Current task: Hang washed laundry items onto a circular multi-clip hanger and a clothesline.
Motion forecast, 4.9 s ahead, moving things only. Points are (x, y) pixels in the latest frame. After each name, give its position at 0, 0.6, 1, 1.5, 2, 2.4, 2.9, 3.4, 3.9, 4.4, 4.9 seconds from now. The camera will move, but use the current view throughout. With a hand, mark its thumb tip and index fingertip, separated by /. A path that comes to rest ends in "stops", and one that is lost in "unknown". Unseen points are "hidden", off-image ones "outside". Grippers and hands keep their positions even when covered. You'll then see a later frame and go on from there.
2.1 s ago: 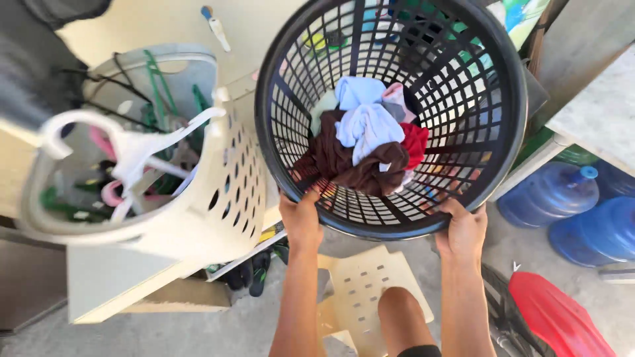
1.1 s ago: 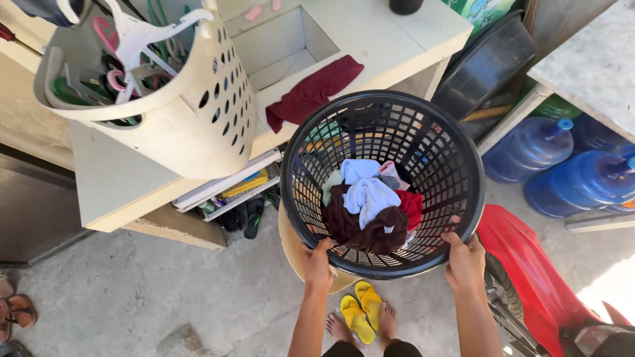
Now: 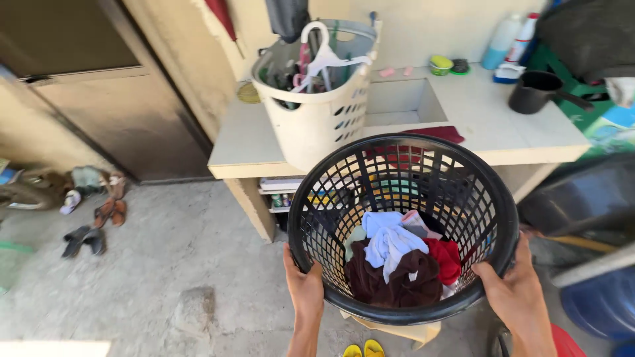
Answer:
black plastic laundry basket: (402, 228) (193, 253) (66, 298) outside outside outside outside outside outside outside outside
left hand: (316, 261)/(288, 241) (148, 331)/(99, 335) outside outside outside outside outside outside outside outside outside
right hand: (477, 261)/(509, 226) (295, 231)/(294, 200) (199, 245)/(195, 219) (110, 268)/(102, 243) (71, 256)/(66, 242) (43, 255)/(46, 230) (1, 248)/(6, 226) outside outside outside (25, 216)/(41, 199)

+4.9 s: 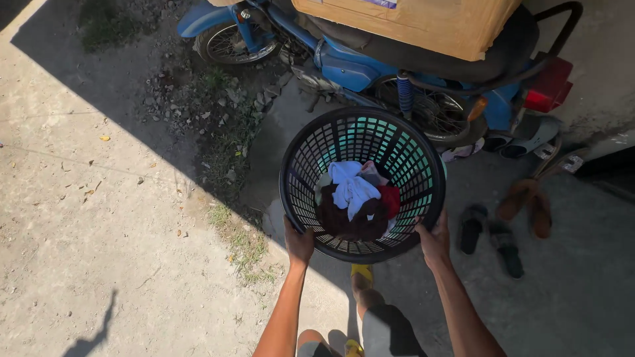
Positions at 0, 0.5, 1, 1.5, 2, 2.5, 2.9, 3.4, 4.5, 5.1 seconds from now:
black plastic laundry basket: (362, 185) (357, 166) (354, 36) stops
large beige bath towel: (253, 110) (253, 110) (253, 110) (253, 110) (253, 110) outside outside outside hidden outside
left hand: (308, 226)/(289, 208) (330, 220)/(313, 198) (271, 107)/(244, 70) outside outside outside outside unknown
right hand: (416, 222)/(439, 197) (406, 207)/(429, 192) (391, 101)/(406, 71) outside outside outside outside outside outside (454, 45)/(471, 22)

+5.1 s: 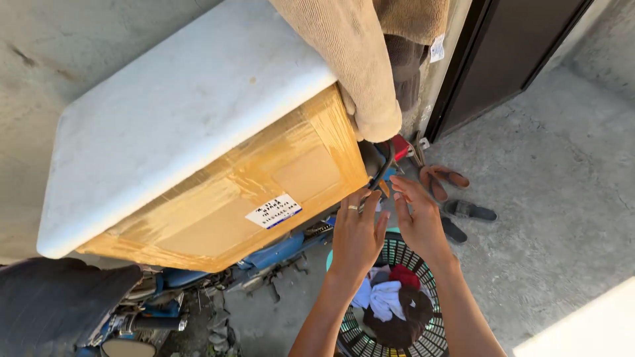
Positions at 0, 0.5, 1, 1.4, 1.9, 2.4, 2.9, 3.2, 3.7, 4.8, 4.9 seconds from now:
small white towel: (387, 299) (387, 299) (387, 299) (370, 291) (349, 354) outside outside outside outside outside outside
left hand: (387, 213)/(378, 192) (357, 306)/(353, 281) (376, 331)/(365, 301) (368, 321)/(358, 295) (336, 297)/(330, 295) (338, 317)/(293, 280) (212, 356)/(185, 341) outside outside unknown
right hand: (398, 198)/(392, 179) (407, 284)/(404, 269) (398, 309)/(391, 299) (391, 303)/(392, 296) (405, 269)/(399, 263) (325, 281)/(315, 273) (269, 256)/(274, 262) (196, 246)/(174, 230) outside outside unknown

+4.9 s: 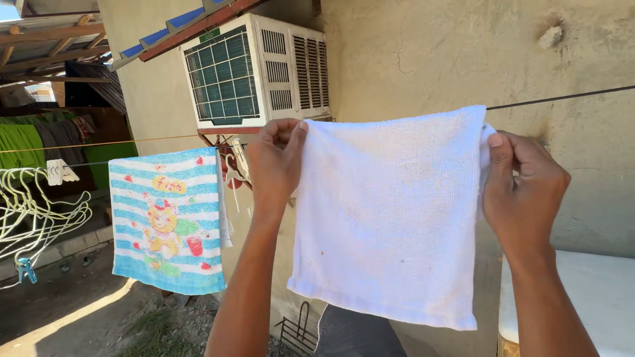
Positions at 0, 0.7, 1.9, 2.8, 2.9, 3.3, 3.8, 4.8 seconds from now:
small white towel: (389, 218) (375, 194) (346, 215) hidden hidden hidden (547, 328) (547, 328)
left hand: (300, 123)/(297, 121) (274, 123)/(269, 124) (351, 320)/(340, 307) outside outside outside outside outside
right hand: (492, 134)/(495, 133) (443, 119)/(456, 126) (406, 283)/(413, 268) outside outside outside outside outside

